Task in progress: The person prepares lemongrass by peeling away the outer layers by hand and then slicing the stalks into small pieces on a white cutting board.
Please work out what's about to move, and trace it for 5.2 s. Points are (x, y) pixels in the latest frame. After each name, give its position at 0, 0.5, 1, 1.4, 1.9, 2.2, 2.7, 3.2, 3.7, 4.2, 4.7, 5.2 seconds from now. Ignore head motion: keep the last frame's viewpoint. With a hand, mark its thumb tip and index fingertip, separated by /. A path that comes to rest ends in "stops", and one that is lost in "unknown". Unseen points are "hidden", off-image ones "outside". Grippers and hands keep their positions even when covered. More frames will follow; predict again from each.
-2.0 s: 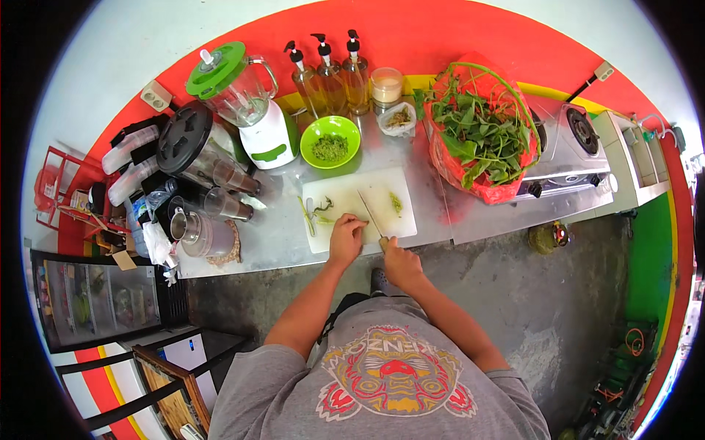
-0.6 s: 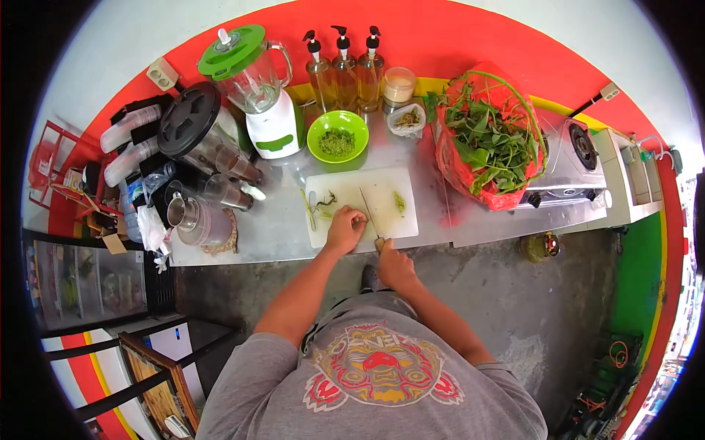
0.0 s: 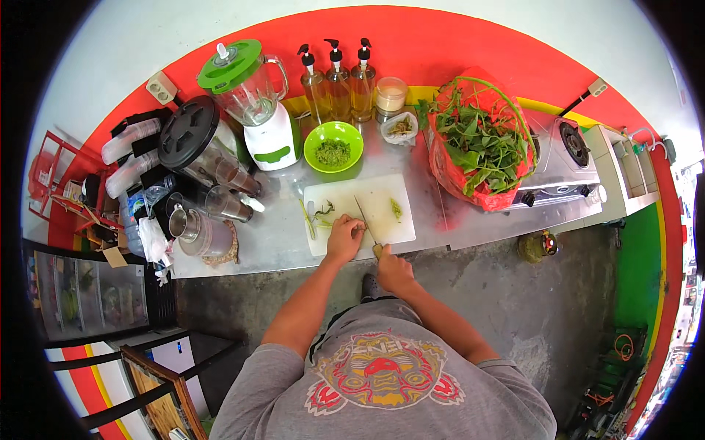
kitchen knife with wooden handle: (368, 227) (367, 227) (367, 228) (365, 225) (366, 227) (364, 223) (373, 228) (396, 227) (386, 234) (393, 232) (388, 234) (347, 231)
thin dark green leafy stem: (325, 210) (325, 210) (325, 210) (325, 210) (325, 210) (325, 210) (325, 210) (325, 210) (327, 206) (321, 204) (297, 211) (316, 226)
left hand: (362, 233)/(364, 227) (361, 233)/(362, 230) (361, 232)/(360, 230) (361, 232)/(360, 229) (361, 233)/(360, 230) (358, 233)/(357, 231) (351, 242)/(350, 240) (358, 247)/(369, 217) (343, 227)/(343, 210) (326, 210)/(323, 208) (308, 204)/(308, 204) (318, 229)/(320, 224)
right hand: (383, 271)/(390, 252) (383, 272)/(389, 248) (383, 271)/(389, 253) (383, 269)/(388, 252) (381, 271)/(387, 254) (378, 262)/(386, 247) (389, 267)/(396, 252) (399, 265)/(410, 252) (389, 274)/(399, 262) (402, 273)/(410, 261) (396, 271)/(403, 263) (359, 268)/(367, 257)

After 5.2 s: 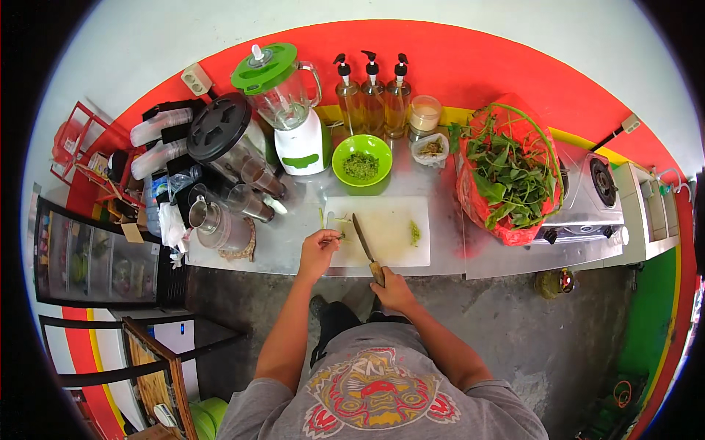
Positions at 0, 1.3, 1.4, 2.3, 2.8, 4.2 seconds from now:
kitchen knife with wooden handle: (366, 246) (394, 246) (393, 247) (392, 245) (393, 250) (389, 244)
thin dark green leafy stem: (335, 238) (384, 246) stops
left hand: (337, 241)/(340, 235) (383, 250)/(384, 246) (386, 250)/(387, 247) (384, 248)/(385, 243) stops
right hand: (371, 284)/(381, 275) (396, 286)/(409, 279) (396, 287)/(410, 280) (403, 292)/(412, 279) (406, 296)/(413, 282) (400, 292)/(409, 273)

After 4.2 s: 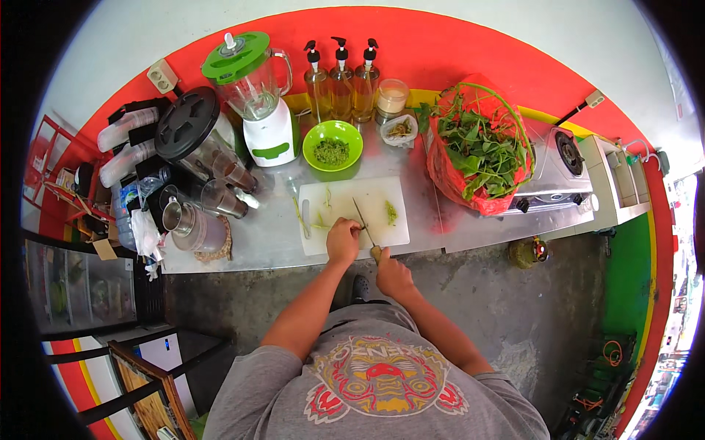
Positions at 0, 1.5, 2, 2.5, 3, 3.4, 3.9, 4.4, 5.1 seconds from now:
right hand: (383, 274)/(388, 254) (379, 277)/(385, 257) (379, 279)/(385, 261) (377, 274)/(382, 254) (374, 278)/(380, 260) (374, 279)/(379, 262) (374, 276)/(379, 257) (372, 281)/(378, 262) (368, 278)/(374, 259)

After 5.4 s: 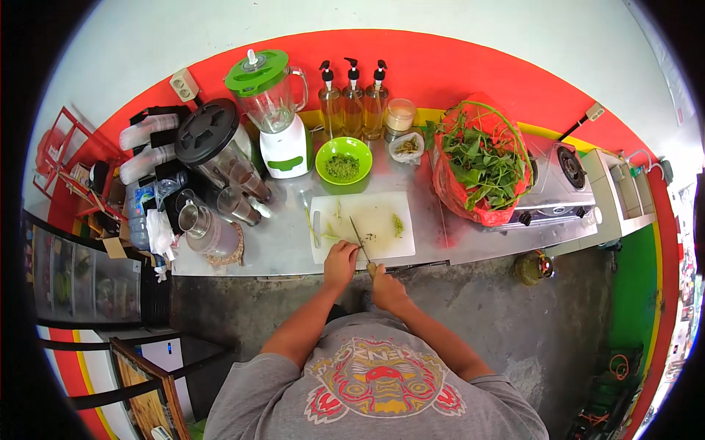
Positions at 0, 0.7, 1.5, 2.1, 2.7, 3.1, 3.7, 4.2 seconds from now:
kitchen knife with wooden handle: (362, 245) (389, 233) (383, 249) (382, 247) (378, 247) (401, 242) (395, 237) (389, 245)
thin dark green leafy stem: (359, 247) (357, 246) (349, 252) (353, 257) (362, 250) (346, 259) (383, 240) (384, 243)
left hand: (357, 250)/(357, 248) (358, 253)/(359, 248) (347, 255)/(349, 251) (354, 261)/(357, 252) (362, 254)/(362, 233) (344, 262)/(343, 243) (381, 245)/(381, 238) (379, 245)/(382, 243)
right hand: (376, 292)/(384, 271) (396, 278)/(405, 264) (402, 290)/(407, 272) (397, 287)/(402, 272) (391, 288)/(400, 278) (403, 282)/(412, 278) (398, 280)/(409, 269) (396, 289)/(405, 276)

